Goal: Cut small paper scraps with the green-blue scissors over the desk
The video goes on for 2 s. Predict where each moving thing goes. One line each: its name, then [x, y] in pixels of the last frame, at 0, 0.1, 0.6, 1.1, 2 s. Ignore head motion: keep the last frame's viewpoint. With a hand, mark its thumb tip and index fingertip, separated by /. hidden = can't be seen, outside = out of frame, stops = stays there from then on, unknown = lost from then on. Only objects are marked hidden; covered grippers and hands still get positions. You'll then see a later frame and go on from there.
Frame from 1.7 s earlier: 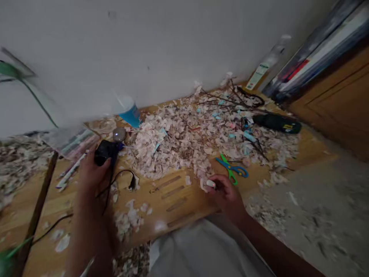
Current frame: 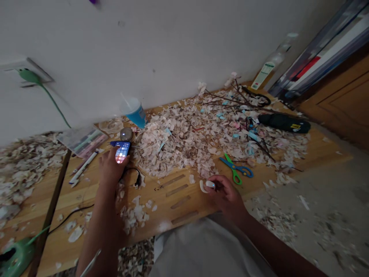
black smartphone: [121, 154] [120, 154] [118, 154] [119, 149] [113, 156]
white ear-hook earpiece: [207, 185] [206, 185] [206, 185] [203, 188] [189, 201]
left hand: [128, 156]/[119, 147] [127, 155]/[119, 147] [125, 154]/[120, 148] [126, 151]/[115, 143] [192, 217]/[187, 195]
right hand: [207, 187]/[208, 181] [206, 187]/[207, 181] [207, 188]/[208, 182] [204, 191]/[204, 185] [194, 202]/[186, 194]

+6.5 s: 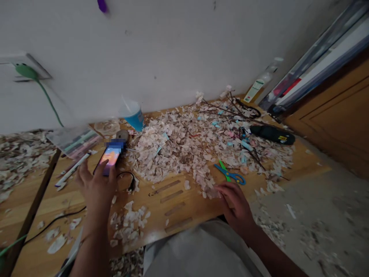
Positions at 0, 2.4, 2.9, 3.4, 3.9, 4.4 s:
black smartphone: [109, 159] [109, 159] [109, 159] [113, 153] stops
left hand: [115, 167]/[107, 161] [108, 160]/[107, 151] [109, 159]/[107, 152] [119, 153]/[99, 142] [123, 152]/[104, 139] [122, 153]/[105, 140]
right hand: [221, 196]/[215, 188] [226, 176]/[224, 172] [226, 176]/[224, 172] [225, 177]/[223, 172] [226, 176]/[224, 173] [233, 177]/[230, 171]

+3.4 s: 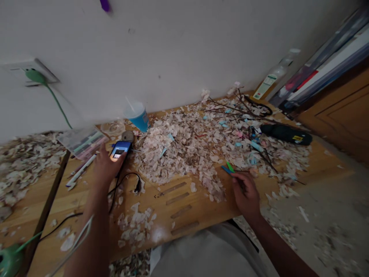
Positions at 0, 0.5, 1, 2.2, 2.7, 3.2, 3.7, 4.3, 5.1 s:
black smartphone: [119, 154] [121, 152] [121, 152] [112, 165] stops
green-blue scissors: [233, 174] [233, 174] [234, 176] [235, 179] [235, 176] [233, 177] [205, 195] [199, 197] [201, 196]
small pale paper scrap: [193, 187] [193, 187] [193, 187] [193, 187] [191, 186] [188, 185] [186, 183] [189, 187] [193, 188]
left hand: [125, 154]/[105, 144] [129, 153]/[110, 140] [128, 154]/[111, 141] [191, 186]/[194, 185] [196, 191]/[194, 182] [189, 187]/[189, 187] [190, 183]/[183, 177] [193, 187]/[186, 183] [196, 189]/[193, 188]
right hand: [234, 180]/[231, 175] [235, 179]/[232, 175] [242, 180]/[239, 174] [243, 187]/[242, 183] [242, 185]/[238, 178] [233, 190]/[229, 179] [208, 207]/[205, 195] [203, 212]/[202, 197] [204, 209]/[200, 197]

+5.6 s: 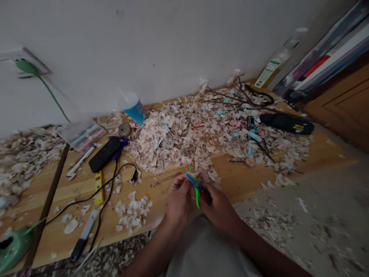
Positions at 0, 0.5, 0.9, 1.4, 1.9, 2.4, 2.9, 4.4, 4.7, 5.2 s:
left hand: [190, 178]/[189, 177] [189, 176]/[189, 180] [189, 177]/[189, 179] [190, 178]/[188, 182] [191, 179]/[188, 182] [189, 179]/[187, 179] [191, 179]/[189, 179] [194, 183]/[193, 185] [195, 182]/[194, 182] [193, 180]/[191, 181]
right hand: [198, 197]/[196, 187] [198, 198]/[197, 187] [198, 198]/[196, 187] [198, 199]/[197, 188] [198, 198]/[197, 188] [200, 198]/[197, 190] [202, 199]/[199, 195] [209, 199]/[206, 194] [209, 197]/[205, 193] [207, 196]/[205, 193]

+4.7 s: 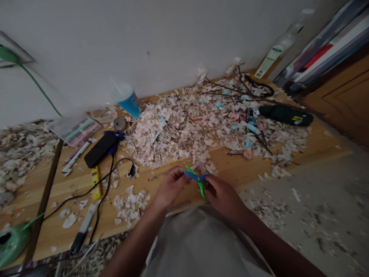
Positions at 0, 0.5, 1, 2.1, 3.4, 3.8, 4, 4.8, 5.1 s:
left hand: [192, 175]/[191, 175] [190, 173]/[188, 175] [189, 178]/[190, 176] [189, 175]/[190, 172] [189, 174]/[190, 176] [189, 176]/[191, 178] [188, 177]/[192, 179] [195, 175]/[194, 178] [191, 184]/[194, 184]

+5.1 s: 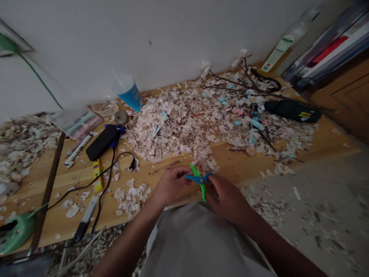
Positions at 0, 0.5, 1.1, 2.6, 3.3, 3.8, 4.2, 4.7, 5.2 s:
green-blue scissors: [201, 180] [202, 179] [202, 178] [202, 175] [199, 179] [200, 178] [207, 173] [246, 206] [191, 200]
left hand: [191, 178]/[195, 178] [192, 178]/[196, 176] [195, 177]/[199, 178] [188, 171]/[188, 171] [192, 174]/[191, 173] [192, 170]/[191, 173] [192, 173]/[189, 175] [157, 173]/[157, 174] [166, 188]/[170, 180]
right hand: [208, 193]/[205, 183] [208, 192]/[205, 182] [209, 191]/[206, 180] [205, 186]/[205, 181] [204, 191]/[201, 186] [205, 188]/[204, 186] [213, 183]/[210, 181] [222, 199]/[220, 184] [200, 200]/[191, 190]

